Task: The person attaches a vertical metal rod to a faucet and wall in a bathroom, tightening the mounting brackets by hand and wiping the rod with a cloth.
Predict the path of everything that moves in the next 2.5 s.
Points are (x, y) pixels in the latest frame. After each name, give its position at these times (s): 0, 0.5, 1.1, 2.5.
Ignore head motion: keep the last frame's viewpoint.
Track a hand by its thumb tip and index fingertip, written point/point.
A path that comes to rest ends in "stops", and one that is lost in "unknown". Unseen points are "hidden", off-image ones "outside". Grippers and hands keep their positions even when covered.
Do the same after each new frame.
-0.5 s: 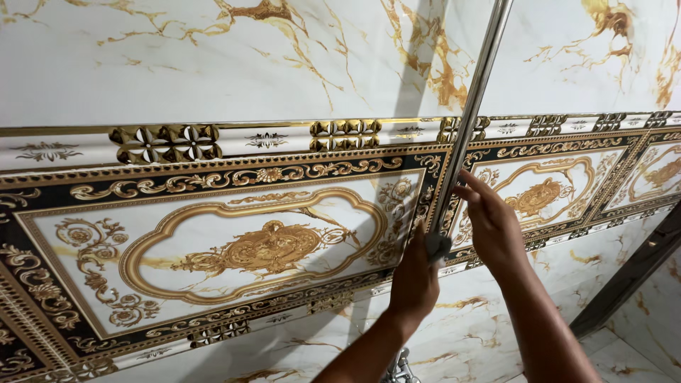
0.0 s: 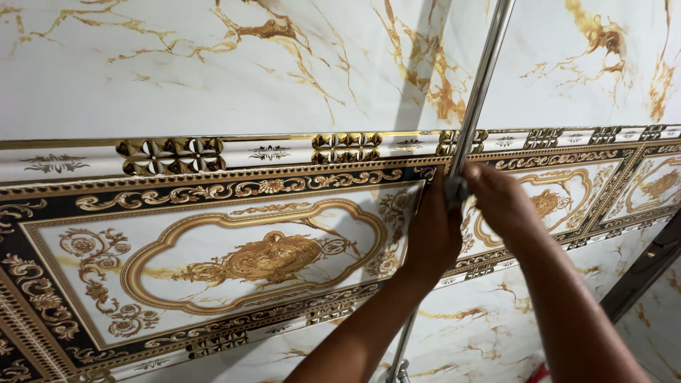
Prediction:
grey plastic sliding bracket: (455, 190) (467, 163) (484, 124) outside
left hand: (456, 208)/(440, 169) (455, 209)/(441, 169) (477, 144)/(458, 90) (483, 4)/outside
right hand: (468, 170)/(459, 172) (459, 139)/(457, 153) (495, 103)/(468, 119) outside

